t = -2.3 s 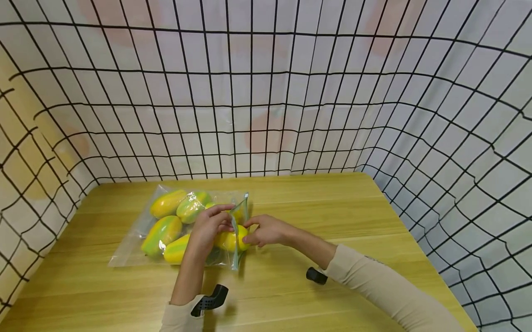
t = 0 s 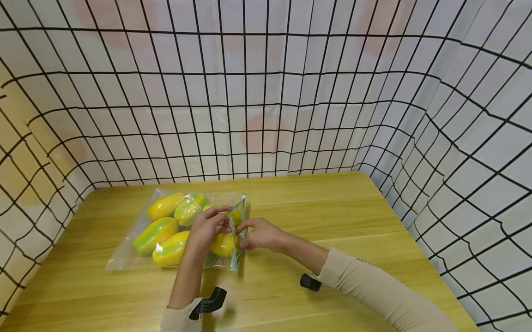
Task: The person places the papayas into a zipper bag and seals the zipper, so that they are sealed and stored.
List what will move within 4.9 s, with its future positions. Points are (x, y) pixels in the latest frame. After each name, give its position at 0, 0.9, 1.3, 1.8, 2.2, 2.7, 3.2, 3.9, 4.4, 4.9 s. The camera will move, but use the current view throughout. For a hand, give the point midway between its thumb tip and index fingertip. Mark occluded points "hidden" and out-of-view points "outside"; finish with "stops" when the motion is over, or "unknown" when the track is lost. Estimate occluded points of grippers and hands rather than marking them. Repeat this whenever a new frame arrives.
left hand: (234, 211) (234, 211) (234, 211) (235, 212) (236, 207) (241, 177) (246, 179) (248, 190) (248, 193) (250, 195)
right hand: (241, 239) (241, 241) (240, 240) (248, 227) (253, 218) (258, 207) (255, 200) stops

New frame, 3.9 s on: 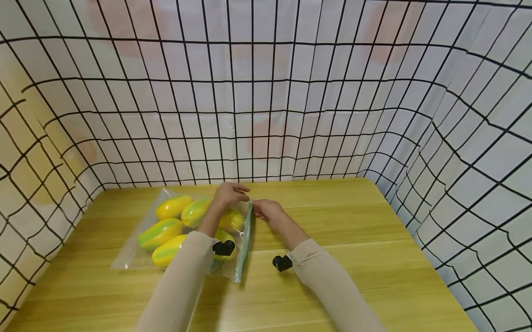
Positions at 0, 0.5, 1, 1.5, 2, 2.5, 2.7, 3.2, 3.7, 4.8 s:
clear zipper bag: (190, 234) (190, 234) (191, 233) (190, 233) (189, 235) (190, 239) (190, 238) (190, 238) (189, 240) (191, 246)
left hand: (252, 194) (253, 197) (255, 199) (252, 199) (250, 201) (249, 202) (249, 202) (250, 204) (246, 196) (229, 186)
right hand: (255, 202) (254, 202) (256, 201) (253, 201) (252, 204) (253, 209) (252, 214) (252, 219) (251, 224) (263, 266)

